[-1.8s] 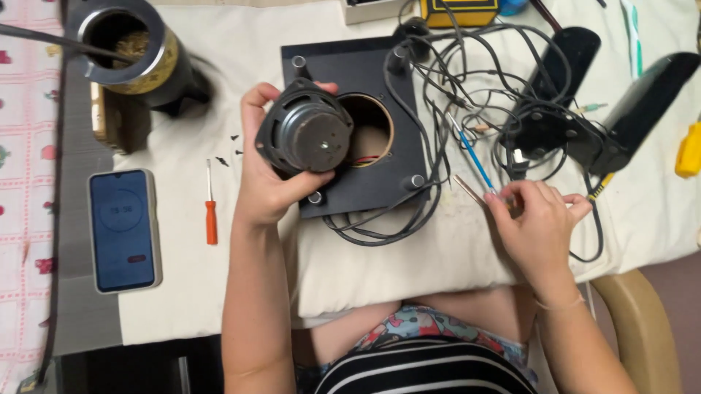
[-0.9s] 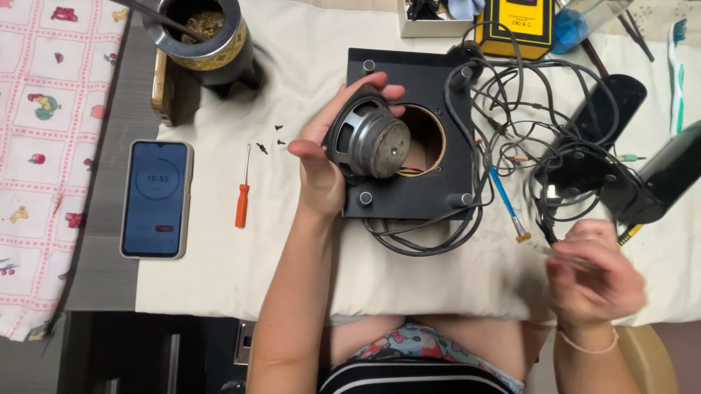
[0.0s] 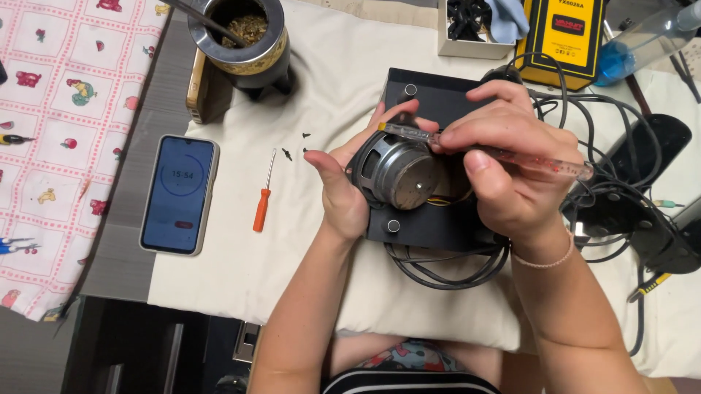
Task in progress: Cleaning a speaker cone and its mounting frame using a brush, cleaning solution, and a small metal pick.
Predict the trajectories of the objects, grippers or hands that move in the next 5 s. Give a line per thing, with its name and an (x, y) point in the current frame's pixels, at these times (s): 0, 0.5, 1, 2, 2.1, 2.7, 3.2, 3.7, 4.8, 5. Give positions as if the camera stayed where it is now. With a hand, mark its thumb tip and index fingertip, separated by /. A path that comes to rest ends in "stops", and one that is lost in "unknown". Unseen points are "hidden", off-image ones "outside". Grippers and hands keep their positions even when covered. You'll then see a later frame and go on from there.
round metal speaker driver: (393, 167) (400, 166) (399, 175) (400, 155) (402, 155) (394, 152) (393, 155) (392, 158) (399, 162) (400, 165)
small brush with clear speckled handle: (485, 150) (499, 157) (517, 163) (522, 137) (526, 144) (531, 182) (527, 191) (531, 201) (482, 267) (474, 271)
left hand: (310, 159)/(430, 137) (318, 157)/(429, 135) (319, 177)/(429, 112) (350, 115)/(426, 108) (352, 109)/(431, 110) (343, 110)/(417, 105) (341, 113)/(415, 110) (339, 118)/(411, 113) (311, 169)/(407, 116) (318, 179)/(408, 113)
right hand: (468, 148)/(447, 146) (488, 150)/(463, 152) (484, 147)/(468, 144) (504, 127)/(479, 124) (507, 133)/(479, 129) (508, 170)/(481, 170) (510, 175)/(482, 180) (510, 187)/(480, 191) (452, 248)/(437, 240) (449, 257)/(437, 246)

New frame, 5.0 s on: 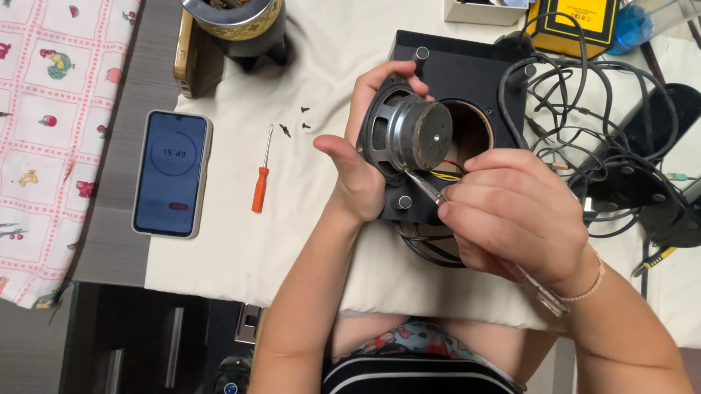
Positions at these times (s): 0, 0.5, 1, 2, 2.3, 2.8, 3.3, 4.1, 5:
round metal speaker driver: (404, 130) (412, 132) (409, 129) (406, 122) (399, 122) (376, 110) (376, 111) (413, 107) (390, 117)
small brush with clear speckled handle: (485, 241) (497, 234) (538, 96) (480, 193) (473, 211) (461, 193) (450, 193) (473, 129) (463, 87)
left hand: (316, 146)/(411, 74) (338, 159)/(411, 70) (338, 154)/(409, 64) (325, 145)/(416, 58) (318, 131)/(410, 61) (291, 89)/(381, 54) (289, 94)/(382, 54) (294, 137)/(413, 54) (411, 162)/(398, 55)
right hand: (458, 227)/(444, 217) (458, 218)/(447, 199) (495, 78)/(477, 91) (450, 177)/(423, 175) (449, 203)/(428, 204) (444, 182)/(426, 184) (437, 189)/(417, 186) (435, 128)/(410, 133) (425, 87)/(399, 110)

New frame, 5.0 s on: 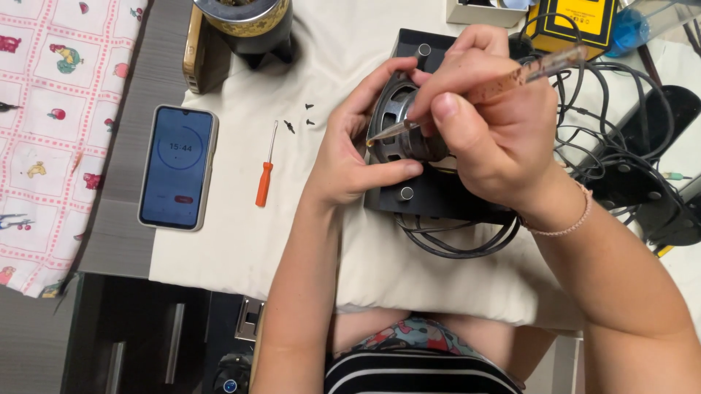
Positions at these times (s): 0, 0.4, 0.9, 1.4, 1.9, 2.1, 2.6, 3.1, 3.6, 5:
round metal speaker driver: (403, 123) (411, 125) (401, 121) (395, 125) (406, 121) (406, 125) (413, 126) (418, 124) (425, 126) (431, 126)
small brush with clear speckled handle: (478, 95) (504, 38) (540, 76) (530, 122) (551, 143) (536, 162) (500, 196) (507, 164) (543, 150) (555, 46)
left hand: (424, 167)/(412, 62) (418, 163)/(410, 60) (402, 165)/(405, 61) (385, 166)/(389, 68) (399, 173)/(390, 65) (396, 183)/(388, 73) (400, 186)/(395, 65) (419, 188)/(401, 61) (442, 183)/(404, 59) (441, 159)/(410, 62)
right hand: (442, 95)/(414, 116) (477, 31)/(445, 53) (526, 63)/(493, 77) (520, 114)/(485, 122) (533, 129)/(502, 124) (493, 147)/(490, 139) (469, 180)/(450, 176) (458, 140)/(444, 142) (477, 132)/(463, 134) (481, 69)/(472, 78)

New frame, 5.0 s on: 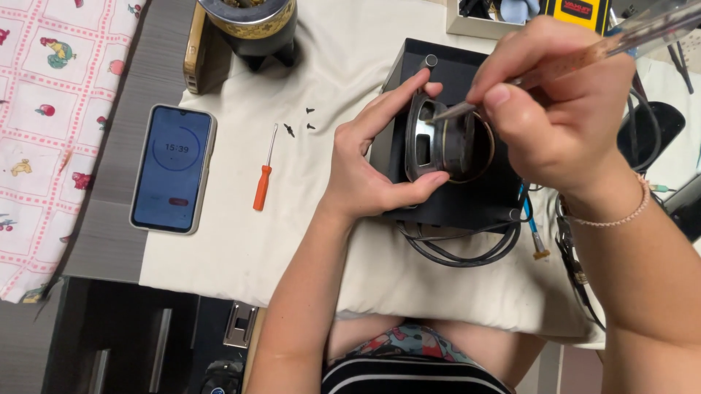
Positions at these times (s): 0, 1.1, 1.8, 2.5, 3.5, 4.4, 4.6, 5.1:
round metal speaker driver: (438, 137) (411, 138) (411, 138) (419, 138) (420, 137) (406, 134) stops
small brush with clear speckled handle: (564, 65) (541, 133) (518, 171) outside (691, 274) stops
blue double-ended brush: (528, 208) (528, 208) (528, 208) (528, 208) (539, 200) (569, 202) (541, 195) (543, 220)
left hand: (447, 170)/(420, 73) (412, 160)/(410, 103) (399, 160)/(415, 102) (409, 161)/(411, 104) (371, 147)/(410, 85) (370, 163)/(383, 92) (389, 174)/(393, 86) (398, 182)/(403, 85)
right hand: (492, 83)/(480, 92) (498, 126)/(471, 123) (482, 158)/(458, 161) outside (527, 219)/(534, 214) (534, 171)/(519, 163) (509, 171)/(492, 161) (505, 186)/(494, 183)

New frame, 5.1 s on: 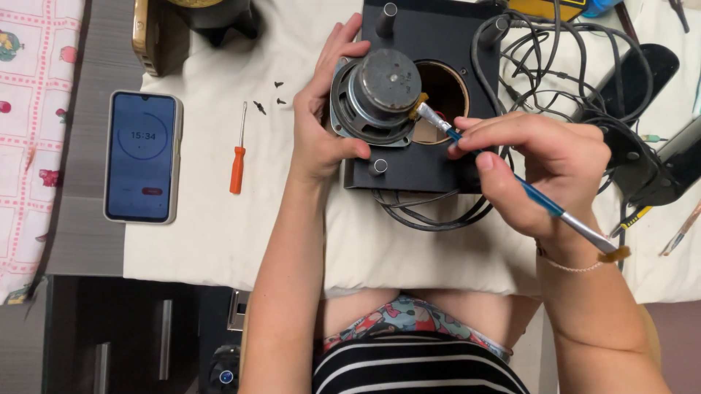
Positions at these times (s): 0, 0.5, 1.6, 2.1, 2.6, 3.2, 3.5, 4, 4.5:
blue double-ended brush: (515, 178) (512, 166) outside (525, 137) (504, 178) (522, 174) (510, 85) outside outside
left hand: (366, 152)/(366, 46) (373, 134)/(355, 32) (378, 143)/(365, 45) (360, 149)/(353, 51) (369, 162)/(360, 46) (372, 159)/(365, 42) (375, 162)/(364, 40) (372, 138)/(371, 50) (362, 136)/(363, 44)
right hand: (479, 146)/(468, 145) (463, 134)/(452, 128) (472, 2)/(453, 47) (450, 133)/(433, 150) (438, 161)/(428, 164) (431, 161)/(419, 166) (413, 99)/(401, 117) outside/(394, 30) outside/(440, 32)

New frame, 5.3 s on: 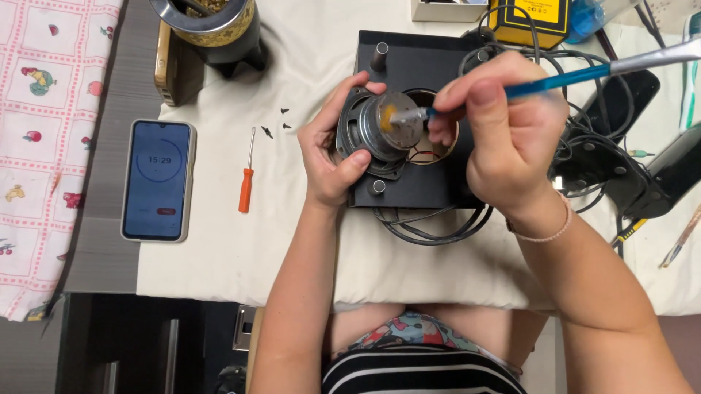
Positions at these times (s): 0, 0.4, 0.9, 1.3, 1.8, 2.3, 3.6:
round metal speaker driver: (379, 129) (382, 129) (392, 126) (393, 128) (394, 126) (392, 125) (386, 128)
blue double-ended brush: (537, 85) (542, 95) (523, 160) (493, 15) (533, 109) (528, 137) (539, 53)
left hand: (365, 151)/(365, 77) (370, 155)/(367, 77) (396, 162)/(369, 79) (394, 164)/(369, 81) (391, 161)/(368, 79) (392, 160)/(368, 77) (380, 155)/(369, 81)
right hand: (484, 79)/(453, 103) (490, 89)/(454, 115) (441, 143)/(433, 152) (454, 17)/(443, 62) (472, 113)/(447, 133) (447, 131)/(434, 144) (501, 46)/(467, 86)

